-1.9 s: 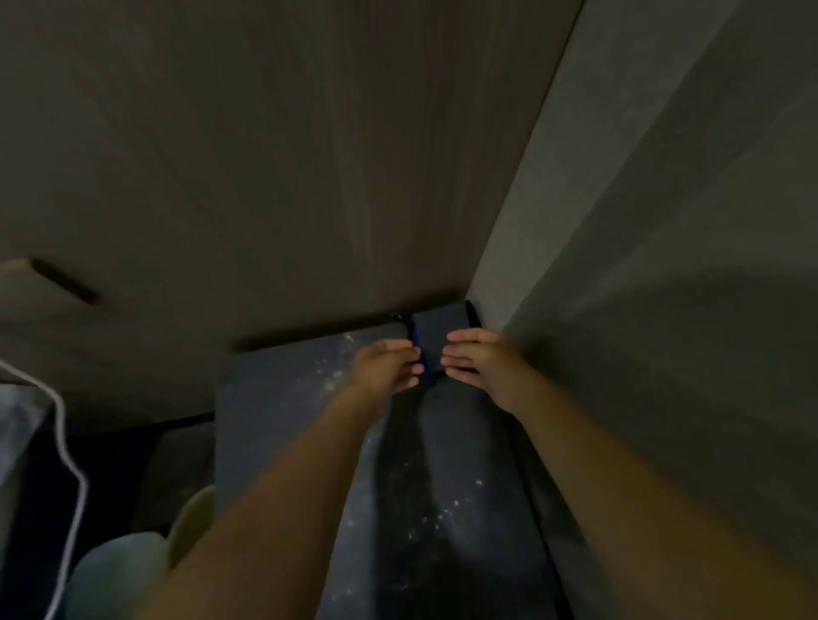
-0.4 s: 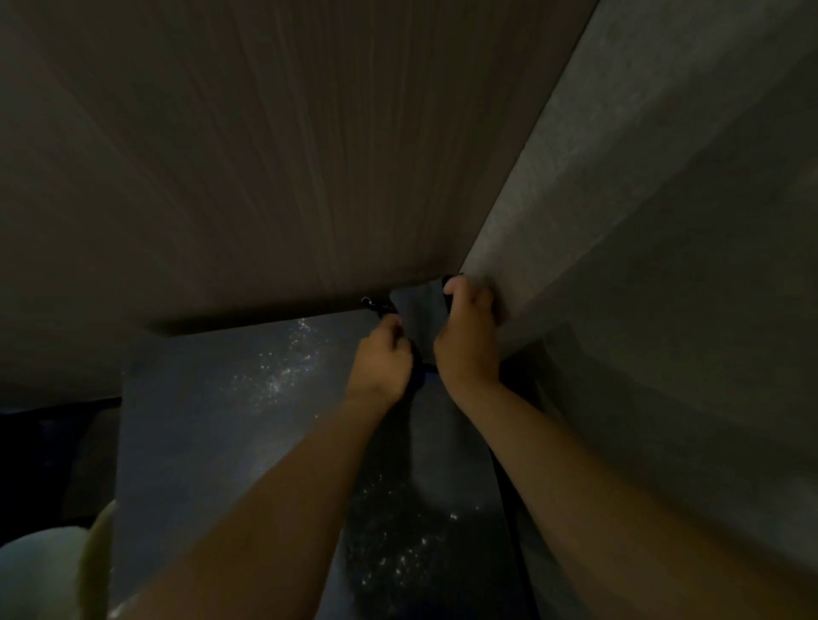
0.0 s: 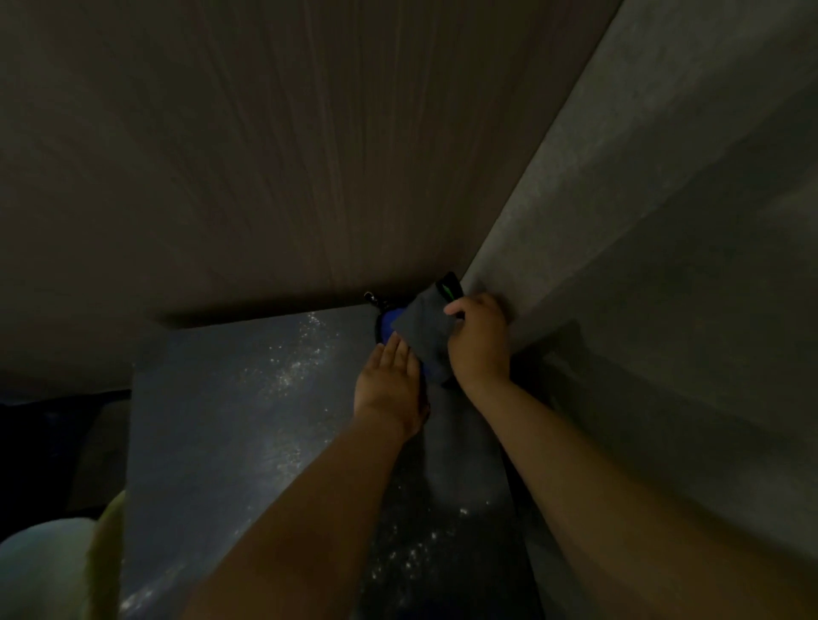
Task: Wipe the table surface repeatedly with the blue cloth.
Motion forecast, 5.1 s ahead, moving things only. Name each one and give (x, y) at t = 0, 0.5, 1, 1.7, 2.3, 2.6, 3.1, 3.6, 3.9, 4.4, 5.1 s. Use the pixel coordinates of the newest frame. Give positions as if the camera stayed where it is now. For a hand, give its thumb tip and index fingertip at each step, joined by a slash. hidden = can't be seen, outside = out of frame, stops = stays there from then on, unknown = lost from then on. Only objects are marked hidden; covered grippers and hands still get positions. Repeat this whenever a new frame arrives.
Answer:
blue cloth with black trim: (406, 340) (366, 343) (363, 342) (364, 341) (360, 336) (347, 332) (293, 343) (225, 357) (200, 361) (161, 367) (161, 421)
left hand: (431, 395)/(414, 334) (389, 397)/(366, 336) (393, 398)/(372, 331) (392, 386)/(374, 327) (382, 389)/(364, 323) (368, 387)/(350, 320) (321, 400)/(297, 329) (263, 411)/(229, 340) (237, 416)/(205, 345) (204, 429)/(171, 353) (207, 500)/(174, 410)
right hand: (456, 318)/(448, 303) (420, 348)/(433, 291) (395, 358)/(419, 314) (379, 373)/(382, 325) (369, 365)/(373, 317) (349, 360)/(356, 314) (296, 372)/(303, 324) (225, 388)/(236, 337) (201, 394)/(211, 340) (160, 399)/(171, 347) (167, 463)/(175, 400)

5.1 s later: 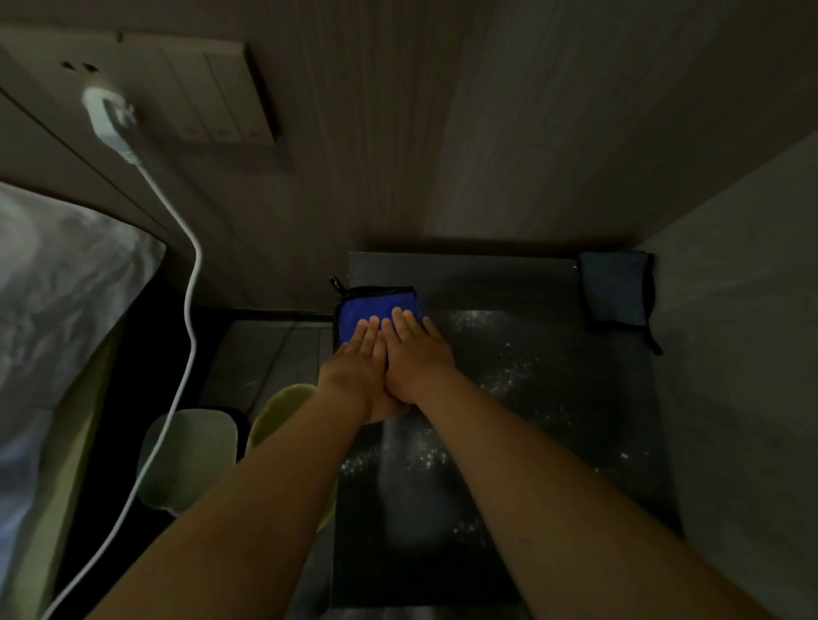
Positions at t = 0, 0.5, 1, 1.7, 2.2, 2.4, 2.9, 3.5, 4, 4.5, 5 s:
blue cloth with black trim: (378, 325) (379, 327) (433, 318) (513, 319) (541, 321) (543, 326) (556, 354) (585, 369) (616, 372) stops
left hand: (415, 397)/(385, 319) (422, 396)/(389, 319) (475, 386)/(442, 309) (550, 391)/(522, 311) (581, 398)/(548, 314) (582, 403)/(551, 319) (604, 434)/(564, 347) (641, 451)/(595, 364) (674, 460)/(624, 366) (671, 455)/(625, 366) (663, 453)/(624, 366)
right hand: (382, 360)/(385, 311) (390, 363)/(388, 312) (444, 354)/(441, 304) (527, 361)/(520, 306) (552, 361)/(549, 311) (548, 367)/(550, 315) (565, 385)/(562, 341) (597, 398)/(590, 355) (630, 402)/(619, 358) stops

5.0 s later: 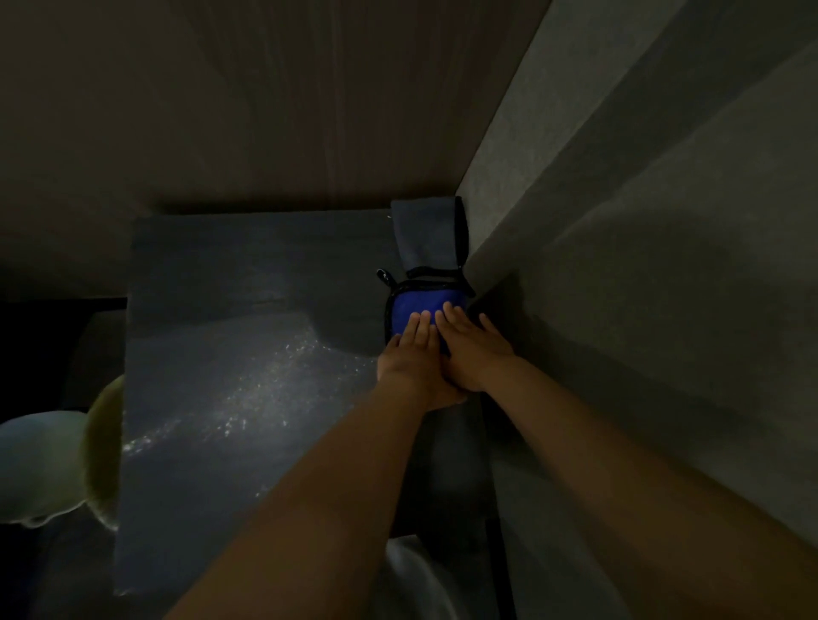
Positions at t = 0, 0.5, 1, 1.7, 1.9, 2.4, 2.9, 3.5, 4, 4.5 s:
blue cloth with black trim: (428, 318) (384, 327) (318, 340) (201, 358) (170, 367) (142, 383) (141, 432) (142, 431) (223, 414) (293, 396)
left hand: (464, 389)/(435, 311) (409, 398)/(387, 322) (343, 404)/(320, 329) (238, 427)/(207, 345) (217, 430)/(178, 354) (195, 450)/(153, 370) (194, 511)/(152, 424) (165, 497)/(149, 423) (241, 477)/(232, 408) (312, 466)/(300, 392)
right hand: (436, 351)/(439, 306) (384, 368)/(393, 312) (331, 382)/(329, 326) (206, 399)/(215, 344) (176, 405)/(183, 353) (151, 433)/(153, 368) (161, 479)/(158, 414) (156, 478)/(160, 411) (232, 447)/(239, 391) (303, 440)/(309, 378)

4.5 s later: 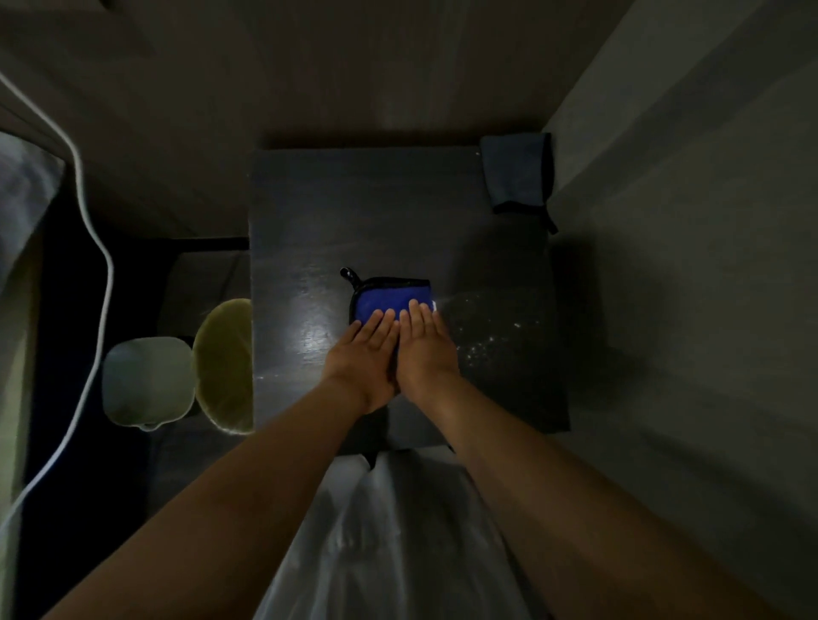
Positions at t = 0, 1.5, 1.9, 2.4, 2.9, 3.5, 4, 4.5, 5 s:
blue cloth with black trim: (394, 314) (485, 302) (498, 300) (493, 305) (495, 300) (522, 285) (526, 305) (527, 324) (519, 325)
left hand: (413, 374)/(399, 312) (487, 358)/(487, 301) (497, 350)/(497, 296) (517, 365)/(494, 314) (503, 364)/(496, 311) (509, 331)/(519, 280) (510, 359)/(521, 306) (500, 369)/(517, 322) (551, 413)/(539, 344)
right hand: (402, 353)/(405, 300) (485, 338)/(496, 293) (501, 326)/(509, 293) (540, 306)/(496, 275) (555, 309)/(500, 288) (567, 326)/(528, 288) (554, 352)/(526, 309) (531, 379)/(520, 329) (541, 339)/(506, 311)

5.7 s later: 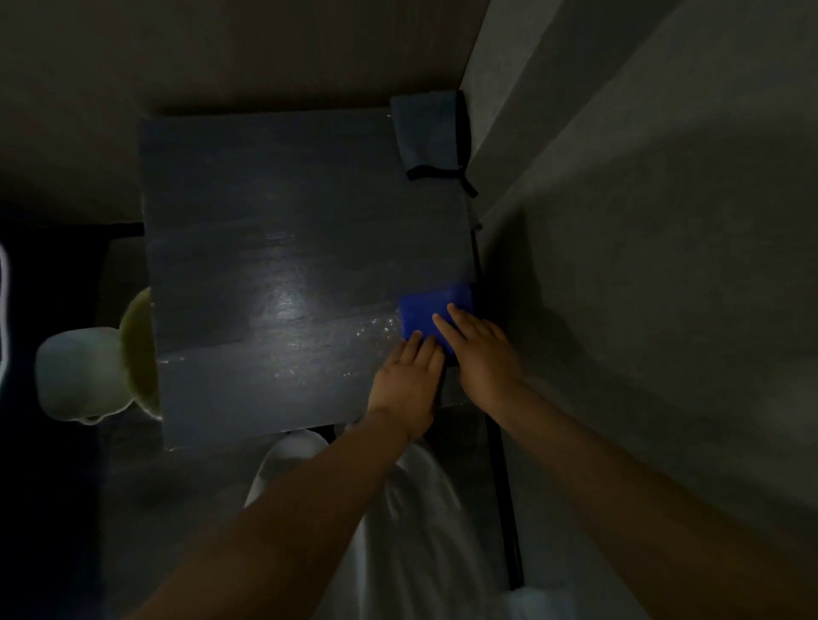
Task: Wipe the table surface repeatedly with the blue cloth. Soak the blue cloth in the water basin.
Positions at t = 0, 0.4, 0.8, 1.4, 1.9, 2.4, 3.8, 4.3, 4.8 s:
blue cloth with black trim: (436, 326) (436, 322) (432, 326) (364, 338) (322, 341) (278, 348) (208, 362) (172, 362) (60, 324)
left hand: (437, 391)/(443, 331) (463, 407)/(444, 338) (446, 416)/(429, 342) (375, 427)/(360, 356) (324, 429)/(315, 358) (283, 431)/(267, 364) (186, 387)/(172, 396) (145, 388)/(142, 396) (49, 351)/(48, 363)
right hand: (461, 349)/(438, 305) (464, 340)/(427, 304) (449, 349)/(416, 308) (380, 364)/(349, 319) (333, 363)/(309, 322) (297, 374)/(263, 328) (211, 334)/(210, 309) (167, 330)/(171, 318) (73, 302)/(74, 291)

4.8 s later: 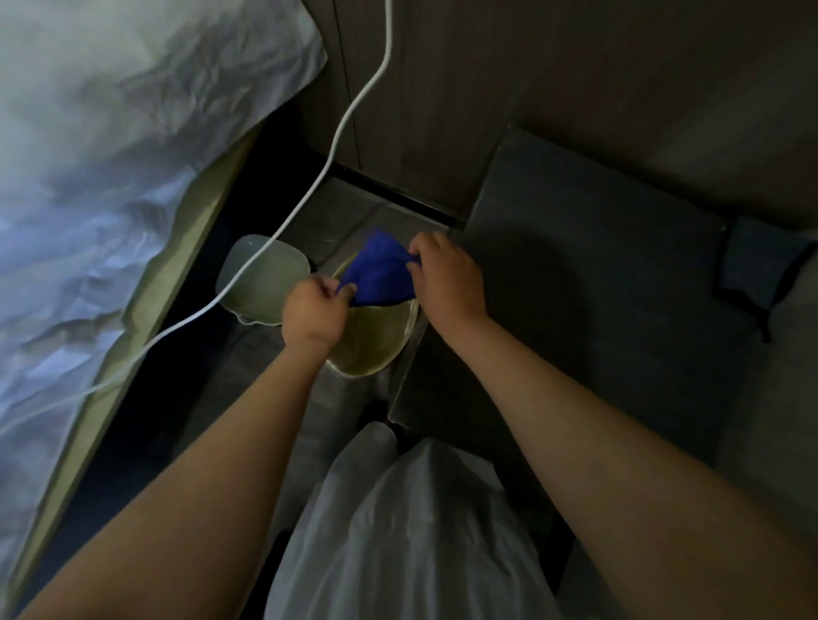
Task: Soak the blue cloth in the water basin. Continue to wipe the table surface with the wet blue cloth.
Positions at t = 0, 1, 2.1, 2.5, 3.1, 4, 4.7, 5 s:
blue cloth with black trim: (380, 271) (473, 341) (496, 366) (490, 369) (485, 380) (429, 411) (499, 448) (549, 468)
left hand: (353, 286)/(344, 295) (432, 352)/(413, 351) (484, 406)/(488, 350) (462, 414)/(479, 356) (460, 437)/(479, 370) (410, 480)/(422, 401) (476, 511)/(498, 439) (526, 532)/(546, 460)
right hand: (409, 262)/(410, 252) (488, 312)/(491, 292) (488, 389)/(493, 338) (478, 423)/(502, 374) (461, 422)/(486, 370) (395, 468)/(423, 400) (484, 489)/(496, 437) (530, 517)/(547, 459)

